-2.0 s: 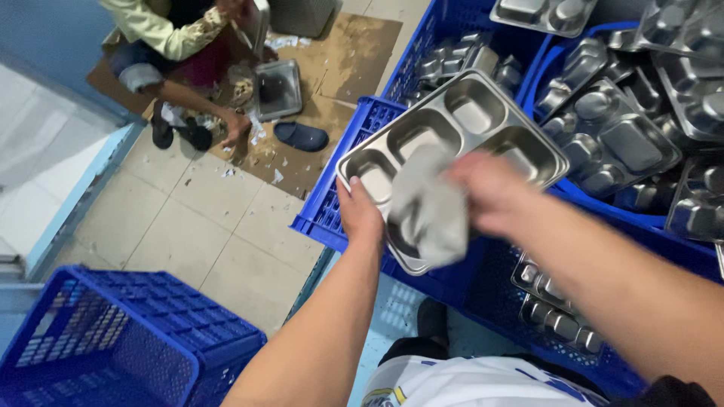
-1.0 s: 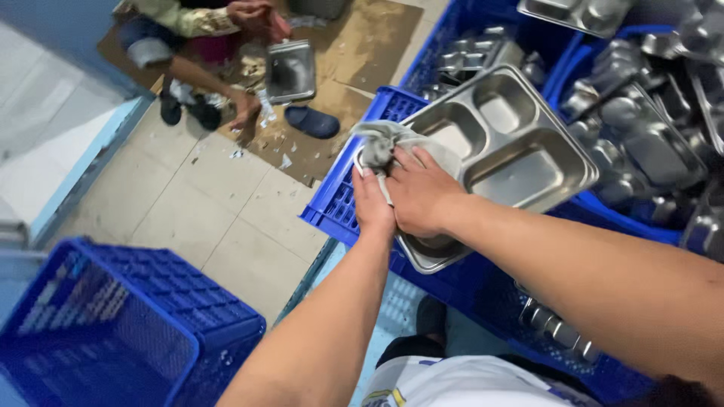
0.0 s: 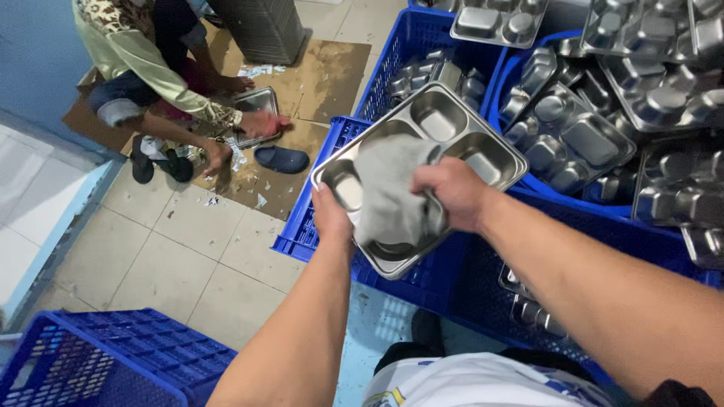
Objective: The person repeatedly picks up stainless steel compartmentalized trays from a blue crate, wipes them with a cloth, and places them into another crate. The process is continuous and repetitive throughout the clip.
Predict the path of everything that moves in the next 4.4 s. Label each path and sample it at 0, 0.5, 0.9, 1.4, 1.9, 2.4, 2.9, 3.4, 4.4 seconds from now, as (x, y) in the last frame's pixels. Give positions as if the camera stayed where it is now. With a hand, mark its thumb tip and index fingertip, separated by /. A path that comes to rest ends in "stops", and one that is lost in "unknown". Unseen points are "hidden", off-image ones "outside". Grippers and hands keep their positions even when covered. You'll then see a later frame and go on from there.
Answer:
gray cloth: (394, 190) (344, 200) (386, 183) (505, 187) (680, 230) outside outside outside outside
steel compartment tray: (419, 175) (415, 170) (414, 172) (444, 178) stops
left hand: (319, 184)/(322, 181) (320, 190)/(340, 188) (342, 174)/(308, 181) (374, 190)/(308, 182) (695, 236)/(685, 225) outside outside outside outside
right hand: (400, 182)/(397, 177) (381, 233)/(358, 201) (365, 207)/(352, 195) (492, 216)/(498, 176) (633, 297)/(663, 235) outside outside outside outside

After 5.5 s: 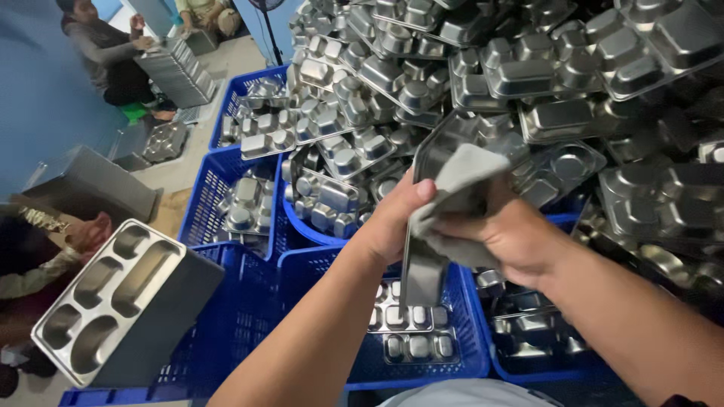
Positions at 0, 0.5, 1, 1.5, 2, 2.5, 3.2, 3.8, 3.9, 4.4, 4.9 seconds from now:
gray cloth: (458, 203) (377, 188) (397, 228) (491, 190) (553, 219) (642, 178) (592, 204) (424, 176) (309, 305) (267, 290) (158, 241)
steel compartment tray: (441, 215) (370, 210) (380, 180) (445, 186) (441, 182) (510, 210) (488, 212) (317, 180) (230, 186) (163, 259) (164, 271)
left hand: (423, 184)/(455, 153) (337, 149)/(382, 152) (348, 141)/(384, 134) (394, 152)/(438, 142) (377, 160)/(426, 141) (439, 185)/(492, 163) (444, 175)/(479, 155) (206, 211)/(242, 168) (152, 203)/(189, 163) (167, 343)/(185, 308) (131, 323)/(117, 306)
right hand: (432, 227)/(444, 173) (374, 233)/(389, 171) (373, 256)/(400, 195) (486, 256)/(467, 183) (546, 221)/(560, 205) (676, 118)/(626, 125) (601, 113)/(566, 119) (416, 159)/(386, 161) (319, 241)/(305, 235) (259, 233)/(247, 245) (167, 275)/(174, 254)

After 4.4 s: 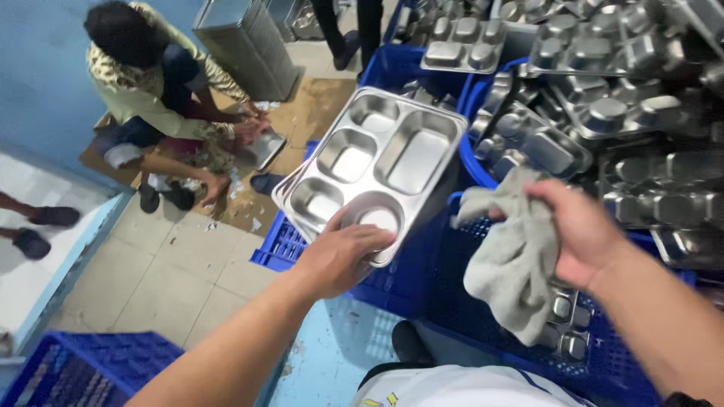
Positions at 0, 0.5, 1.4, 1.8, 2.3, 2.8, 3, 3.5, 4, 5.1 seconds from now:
gray cloth: (515, 254) (378, 147) (378, 208) (413, 192) (380, 118) (357, 167) (361, 178) (371, 207) (382, 240) (479, 169)
steel compartment tray: (376, 170) (365, 182) (376, 180) (375, 189) (365, 197) (383, 195) (379, 202) (395, 199) (404, 200) (358, 173)
left hand: (368, 262)/(399, 234) (333, 227)/(317, 202) (339, 185)/(296, 166) (399, 192)/(377, 154) (351, 168)/(326, 144) (345, 159)/(336, 145) (341, 151)/(339, 145) (324, 165)/(328, 172) (344, 182)/(339, 195) (427, 128)/(458, 139)
right hand: (528, 183)/(498, 190) (379, 190)/(387, 168) (382, 198)/(385, 190) (411, 210)/(410, 199) (367, 167)/(391, 146) (337, 221)/(354, 172) (324, 207)/(345, 185) (303, 231)/(312, 221) (369, 295)/(377, 250) (515, 169)/(480, 139)

